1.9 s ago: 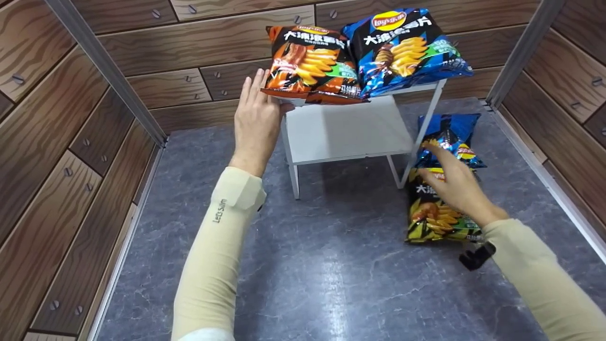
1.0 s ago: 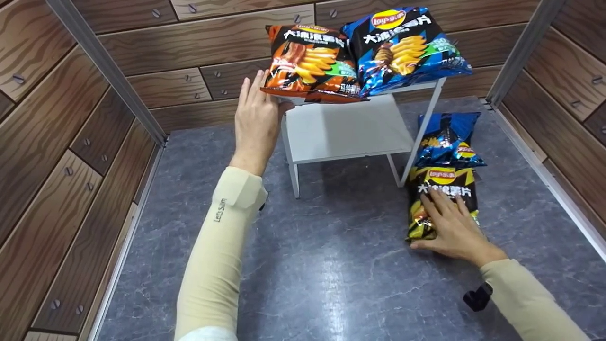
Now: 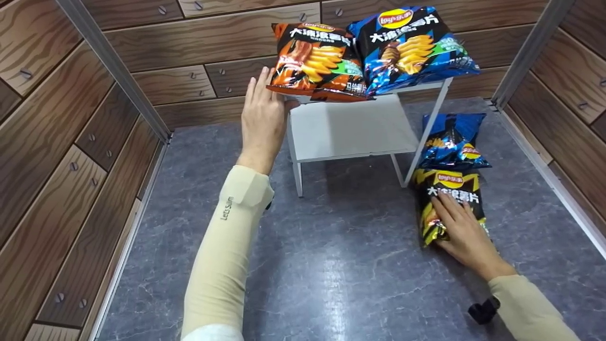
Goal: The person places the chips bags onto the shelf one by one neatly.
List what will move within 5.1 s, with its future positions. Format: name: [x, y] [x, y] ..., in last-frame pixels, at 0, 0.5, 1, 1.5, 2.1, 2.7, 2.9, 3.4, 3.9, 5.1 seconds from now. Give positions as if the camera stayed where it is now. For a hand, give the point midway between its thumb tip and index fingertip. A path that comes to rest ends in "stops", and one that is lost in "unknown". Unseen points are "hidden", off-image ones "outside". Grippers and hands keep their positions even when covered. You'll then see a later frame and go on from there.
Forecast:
yellow and black chips bag: [451, 207] [448, 210] [449, 212] [423, 199] [384, 174] [353, 140] [342, 136] [328, 132] [321, 127] [320, 127]
right hand: [439, 222] [453, 225] [459, 230] [435, 219] [402, 193] [361, 157] [348, 152] [319, 150] [310, 140] [347, 155]

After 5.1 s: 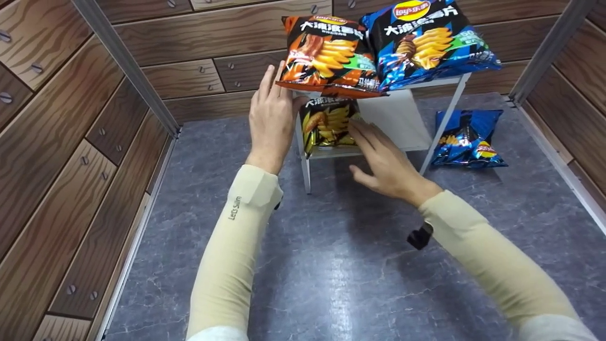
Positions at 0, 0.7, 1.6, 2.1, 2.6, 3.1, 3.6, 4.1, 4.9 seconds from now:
blue and black chips bag: [469, 139] [469, 139] [468, 138] [468, 138] [477, 146] [473, 156] [469, 164] [464, 165] [477, 180]
right hand: [357, 153] [436, 172] [466, 151] [460, 154] [459, 163] [459, 176] [453, 182] [459, 172] [481, 150]

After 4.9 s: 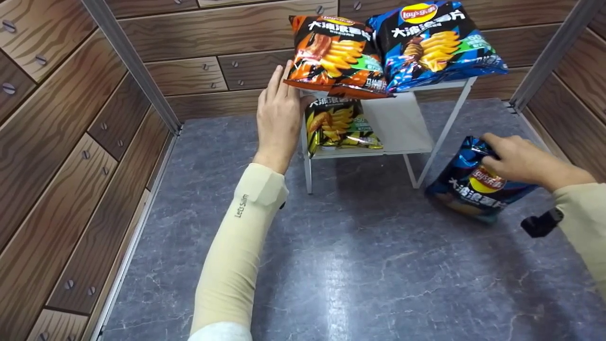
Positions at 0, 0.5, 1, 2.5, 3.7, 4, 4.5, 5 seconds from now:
blue and black chips bag: [479, 184] [471, 194] [460, 193] [465, 188] [467, 208] [469, 212] [449, 200] [428, 166]
right hand: [483, 154] [474, 154] [474, 159] [453, 201] [473, 220] [476, 225] [465, 216] [451, 182]

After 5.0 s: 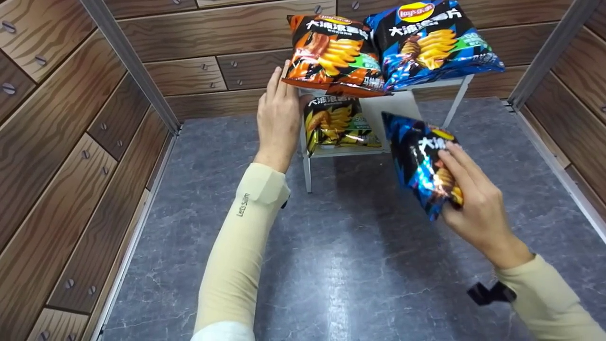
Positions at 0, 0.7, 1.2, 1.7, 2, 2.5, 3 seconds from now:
blue and black chips bag: [426, 164] [412, 151] [403, 131] [397, 117] stops
right hand: [449, 180] [434, 165] [415, 140] [409, 116] [403, 114] [394, 127] [396, 130]

